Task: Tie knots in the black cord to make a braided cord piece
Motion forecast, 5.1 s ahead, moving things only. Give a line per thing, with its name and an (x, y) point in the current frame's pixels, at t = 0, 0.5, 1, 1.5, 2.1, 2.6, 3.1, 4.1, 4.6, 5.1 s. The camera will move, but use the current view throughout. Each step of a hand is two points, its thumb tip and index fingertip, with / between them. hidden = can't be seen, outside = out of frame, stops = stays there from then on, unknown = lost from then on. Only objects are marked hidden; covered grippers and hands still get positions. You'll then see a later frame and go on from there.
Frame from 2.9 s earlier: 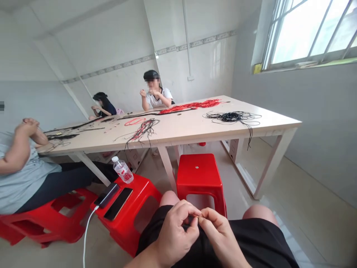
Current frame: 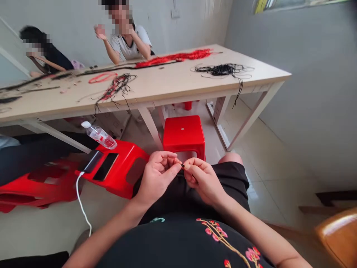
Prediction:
thin black cord: (182, 165) (189, 165) (181, 171) (181, 170) (180, 172) (179, 173) (179, 171) hidden hidden hidden
left hand: (180, 164)/(175, 158) (186, 168)/(187, 155) (177, 174)/(181, 167) (177, 173)/(179, 165) (176, 174)/(179, 170) (175, 175)/(179, 171) (176, 173)/(180, 170) unknown
right hand: (185, 165)/(187, 169) (190, 162)/(191, 169) (185, 170)/(186, 179) (183, 171)/(184, 177) (180, 173)/(182, 179) (179, 174)/(181, 181) (179, 171)/(180, 177) unknown

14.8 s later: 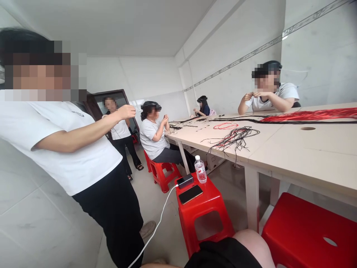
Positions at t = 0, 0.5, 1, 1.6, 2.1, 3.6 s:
left hand: (231, 222)/(232, 215) outside outside outside outside outside

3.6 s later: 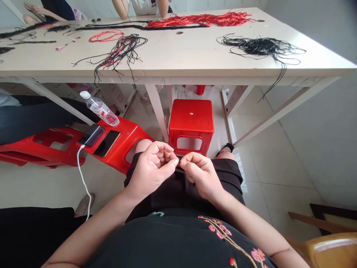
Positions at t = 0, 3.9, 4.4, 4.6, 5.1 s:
thin black cord: (179, 162) hidden hidden hidden (167, 166)

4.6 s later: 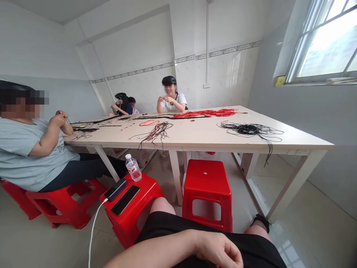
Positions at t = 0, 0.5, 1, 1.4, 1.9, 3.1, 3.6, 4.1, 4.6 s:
thin black cord: hidden (192, 223) (200, 211) (203, 210) (203, 214) (203, 215) (207, 221) (205, 215) (204, 218)
left hand: outside (194, 223)/(198, 225) (197, 211)/(199, 208) (200, 210)/(198, 205) (201, 214)/(195, 205) (202, 215)/(197, 205) (204, 222)/(200, 205) (202, 216)/(198, 208) (203, 219)/(199, 212)

